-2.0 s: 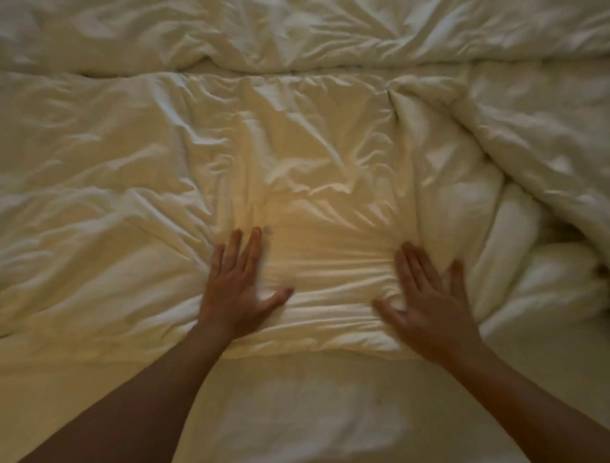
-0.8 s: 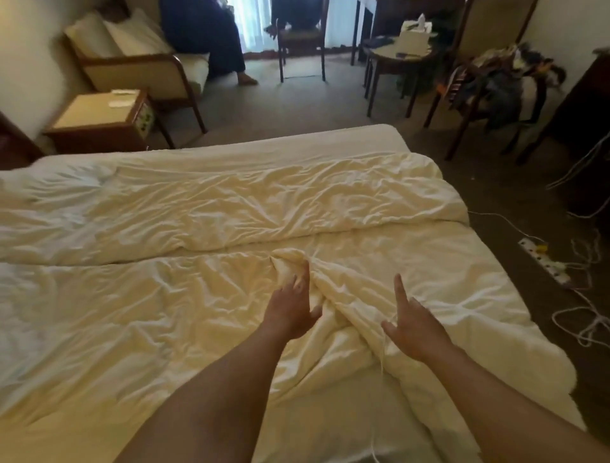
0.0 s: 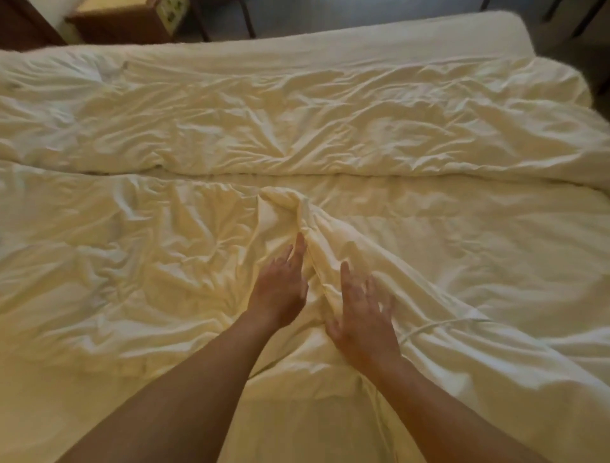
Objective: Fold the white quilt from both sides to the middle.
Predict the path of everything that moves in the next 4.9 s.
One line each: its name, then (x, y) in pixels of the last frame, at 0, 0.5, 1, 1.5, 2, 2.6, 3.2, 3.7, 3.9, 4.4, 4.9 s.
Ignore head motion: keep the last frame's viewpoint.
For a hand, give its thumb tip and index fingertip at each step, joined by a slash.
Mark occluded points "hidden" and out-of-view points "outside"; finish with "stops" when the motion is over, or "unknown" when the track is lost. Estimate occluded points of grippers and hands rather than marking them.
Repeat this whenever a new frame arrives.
white quilt: (257, 205) (265, 203) (279, 208) (277, 213) (278, 209) (281, 209) (283, 206) (285, 203) (285, 202) (286, 200) (281, 194)
left hand: (304, 274)/(301, 233) (305, 218)/(297, 188) (342, 200)/(320, 172) (342, 203)/(320, 179) (330, 190)/(318, 172) (327, 192)/(320, 172) (338, 204)/(322, 179) (362, 204)/(345, 178) (363, 211)/(344, 183) (362, 211)/(344, 181) (378, 240)/(358, 205)
right hand: (327, 312)/(350, 262) (392, 250)/(399, 216) (409, 182)/(426, 152) (388, 197)/(406, 165) (416, 196)/(422, 177) (416, 194)/(419, 174) (416, 185)/(417, 164) (418, 199)/(422, 169) (420, 205)/(434, 179) (417, 206)/(431, 178) (425, 245)/(433, 216)

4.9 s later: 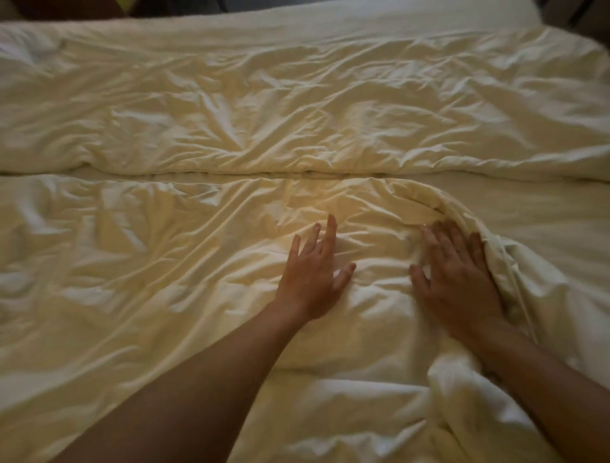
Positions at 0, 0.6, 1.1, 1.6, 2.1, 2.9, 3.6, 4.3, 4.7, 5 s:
white quilt: (253, 196) (252, 211) (247, 197) (275, 197) (284, 189) (293, 193) (248, 238) (216, 239) (181, 237) (188, 233)
left hand: (355, 262)/(329, 214) (355, 258)/(318, 217) (337, 231)/(306, 194) (321, 193)/(312, 157) (342, 193)/(328, 156) (372, 207)/(341, 174) (353, 364)/(302, 338) (257, 370)/(203, 361) (165, 380)/(109, 383) (175, 378)/(115, 384)
right hand: (417, 267)/(427, 228) (418, 248)/(432, 205) (397, 216)/(423, 183) (436, 194)/(443, 173) (447, 174)/(452, 155) (441, 187)/(440, 150) (392, 258)/(381, 216) (313, 263)/(299, 218) (162, 358)/(129, 325) (219, 271)/(207, 230)

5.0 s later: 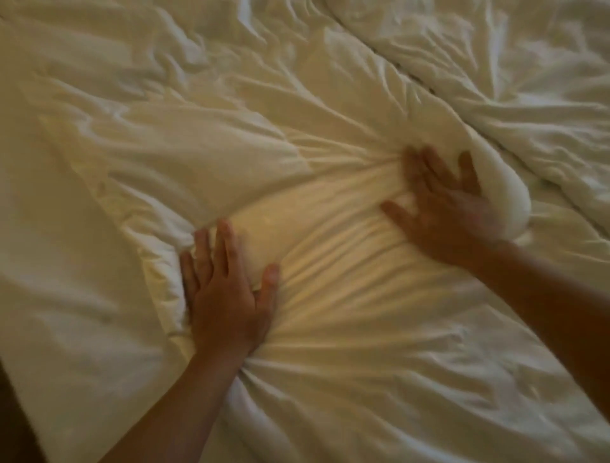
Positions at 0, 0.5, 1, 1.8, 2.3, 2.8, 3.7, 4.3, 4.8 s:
white quilt: (400, 143) (407, 136) (420, 152) (578, 265) outside outside outside outside outside
left hand: (270, 265)/(221, 224) (269, 265)/(223, 226) (269, 261)/(223, 224) outside/(498, 430) outside/(485, 429) outside outside outside outside
right hand: (384, 206)/(403, 155) (311, 239)/(314, 190) (413, 201)/(444, 155) (598, 386)/outside outside outside outside outside outside

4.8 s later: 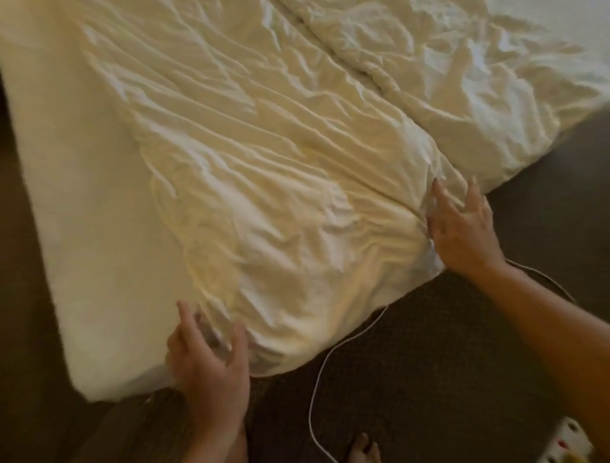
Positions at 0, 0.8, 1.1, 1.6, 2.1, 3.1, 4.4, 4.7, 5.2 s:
white quilt: (315, 105) (316, 99) (311, 90) (285, 53) (290, 49) (290, 52) outside outside outside
left hand: (240, 322)/(181, 297) (262, 316)/(209, 289) (253, 187)/(211, 159) (252, 213)/(225, 199) (223, 154)/(191, 145) (234, 161)/(199, 159) (328, 265)/(196, 265) (512, 144)/(385, 147) outside/(606, 36)
right hand: (428, 217)/(437, 179) (429, 199)/(442, 168) (296, 178)/(292, 136) (320, 145)/(331, 140) (305, 121)/(299, 97) (314, 132)/(303, 100) (249, 132)/(157, 151) (379, 30)/(303, 6) outside

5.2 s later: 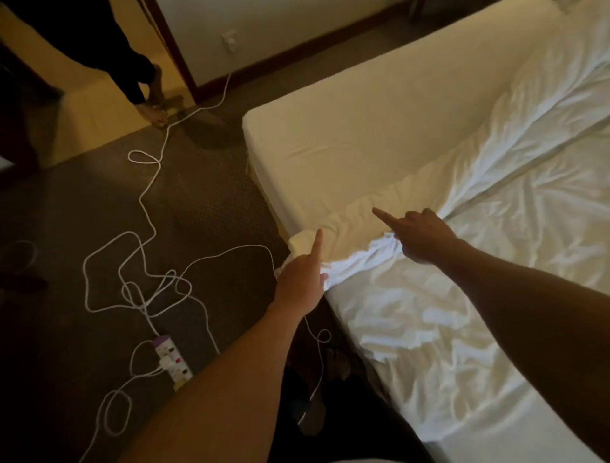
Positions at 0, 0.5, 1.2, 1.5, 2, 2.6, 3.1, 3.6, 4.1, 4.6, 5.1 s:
white quilt: (515, 200) (571, 257) (602, 329) (545, 318) (527, 338) (505, 321) (516, 326) (504, 325) (466, 303) (458, 301) (470, 308)
left hand: (325, 271)/(318, 227) (385, 352)/(373, 308) (448, 447)/(443, 407) (441, 448)/(437, 411) (468, 433)/(444, 418) (438, 375)/(418, 359) (430, 358)/(408, 342) (422, 346)/(397, 331) (381, 299)/(363, 283) (378, 298)/(358, 282) (383, 295)/(353, 281)
right hand: (402, 236)/(375, 202) (463, 305)/(450, 292) (539, 405)/(526, 401) (511, 410)/(504, 406) (494, 406)/(494, 396) (443, 372)/(432, 348) (457, 340)/(445, 313) (456, 312)/(452, 289) (390, 309)/(377, 288) (422, 267)/(412, 244) (427, 279)/(421, 253)

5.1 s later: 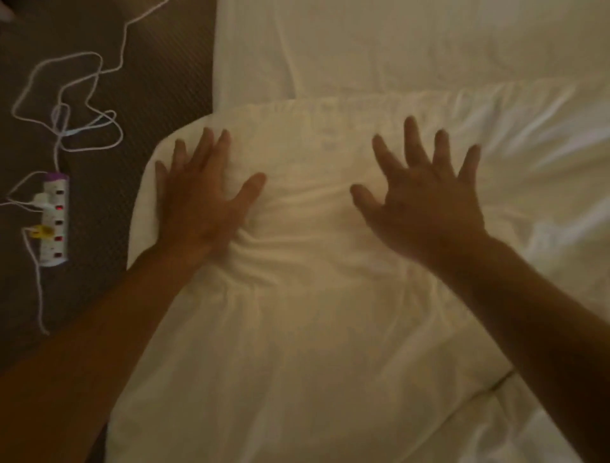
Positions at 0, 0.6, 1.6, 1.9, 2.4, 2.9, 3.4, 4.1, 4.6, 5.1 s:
white quilt: (410, 277) (448, 283) outside outside outside outside outside (563, 283) (527, 273) (522, 250)
left hand: (256, 178)/(224, 134) (266, 197)/(224, 155) (533, 426)/(573, 371) outside/(591, 431) (480, 374)/(445, 316) (449, 380)/(416, 328) (474, 327)/(432, 273) (440, 259)/(406, 214) (423, 160)/(402, 122) (420, 167)/(401, 129)
right hand: (358, 186)/(380, 139) (356, 247)/(380, 203) outside outside outside (604, 382)/(605, 313) (605, 361)/outside (597, 252)/(602, 210) (464, 169)/(460, 124) (543, 160)/(567, 115)

